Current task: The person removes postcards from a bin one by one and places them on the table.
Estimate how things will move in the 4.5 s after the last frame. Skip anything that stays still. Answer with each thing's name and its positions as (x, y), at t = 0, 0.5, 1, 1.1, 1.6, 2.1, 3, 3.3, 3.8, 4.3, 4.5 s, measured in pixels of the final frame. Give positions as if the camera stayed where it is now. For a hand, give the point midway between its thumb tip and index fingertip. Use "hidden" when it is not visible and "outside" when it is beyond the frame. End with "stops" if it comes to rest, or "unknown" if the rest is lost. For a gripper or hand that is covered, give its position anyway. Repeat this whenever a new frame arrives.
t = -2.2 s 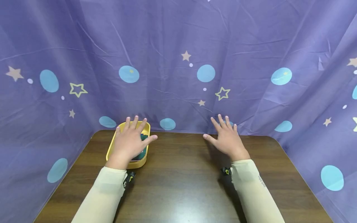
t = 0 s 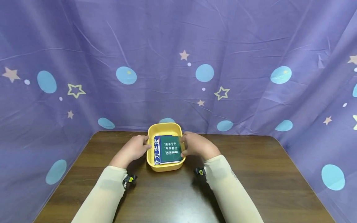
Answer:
yellow plastic bin: (166, 147) (181, 149) (185, 149) (186, 149) (186, 150) (185, 150) stops
green postcard: (171, 149) (185, 151) (189, 152) (189, 152) (189, 152) (187, 153) (183, 154) (182, 154) (179, 153) (179, 151) (178, 147)
left hand: (146, 141) (161, 141) (165, 145) (165, 144) (166, 145) (165, 145) (166, 145) (165, 145) (165, 145) (166, 147) (165, 148)
right hand: (177, 151) (195, 150) (195, 145) (193, 142) (182, 144) (181, 150) (179, 151) (179, 151) (178, 148) (179, 146) (178, 137)

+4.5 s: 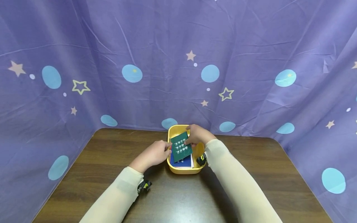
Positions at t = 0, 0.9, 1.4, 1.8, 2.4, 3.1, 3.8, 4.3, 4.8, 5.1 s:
green postcard: (181, 147) (196, 137) (212, 138) (217, 143) (215, 149) (214, 150) (214, 151) (209, 150) stops
blue postcard: (181, 161) (181, 161) (181, 161) (181, 161) (181, 161) (181, 161) (181, 161) (181, 161) (181, 161) (176, 154)
left hand: (168, 148) (165, 145) (164, 143) stops
right hand: (181, 137) (197, 134) (212, 136) (217, 141) (216, 150) (215, 150) (213, 142) (197, 138) (180, 141) (179, 145)

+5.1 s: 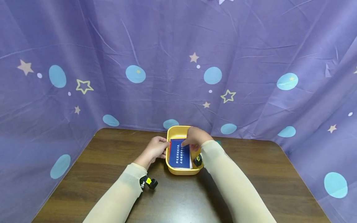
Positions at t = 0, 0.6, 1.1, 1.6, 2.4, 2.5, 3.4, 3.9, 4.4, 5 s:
blue postcard: (180, 154) (179, 153) (183, 148) (199, 138) (219, 146) (218, 148) (215, 148) (218, 149) (218, 150) (217, 144)
right hand: (181, 146) (178, 148) (182, 136) (200, 132) (220, 141) (220, 143) (210, 146) (213, 149) (211, 150) (209, 139)

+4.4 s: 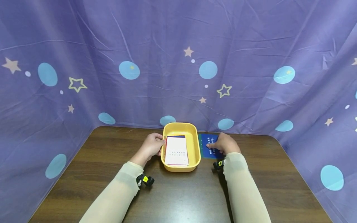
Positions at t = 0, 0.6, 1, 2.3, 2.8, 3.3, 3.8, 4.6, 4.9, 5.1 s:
blue postcard: (211, 147) (205, 139) stops
white postcard: (176, 151) (176, 151) (176, 151) (176, 151) (176, 151) (178, 146) (185, 136) (216, 136) (215, 143) (214, 144)
right hand: (209, 146) (206, 136) (196, 130) (173, 142) (174, 145) (177, 136) (186, 130) (217, 133) (215, 139) (215, 141)

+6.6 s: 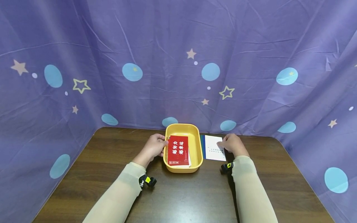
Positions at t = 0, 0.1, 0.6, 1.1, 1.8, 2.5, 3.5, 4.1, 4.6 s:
white postcard: (215, 148) (215, 148) (214, 148) (207, 147) stops
red postcard with large characters: (178, 151) (178, 151) (178, 151) (178, 151) (178, 151) (177, 151) (193, 135) (217, 135) (217, 144)
right hand: (217, 145) (217, 145) (217, 142) (209, 133) (179, 132) (177, 145) (193, 129) (218, 132) (218, 141)

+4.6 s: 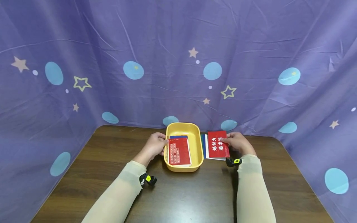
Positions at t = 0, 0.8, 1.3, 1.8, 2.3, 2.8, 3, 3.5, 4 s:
right hand: (218, 140) (218, 144) (218, 144) (217, 139) (205, 132) (190, 132) (185, 131) (178, 137) (178, 146)

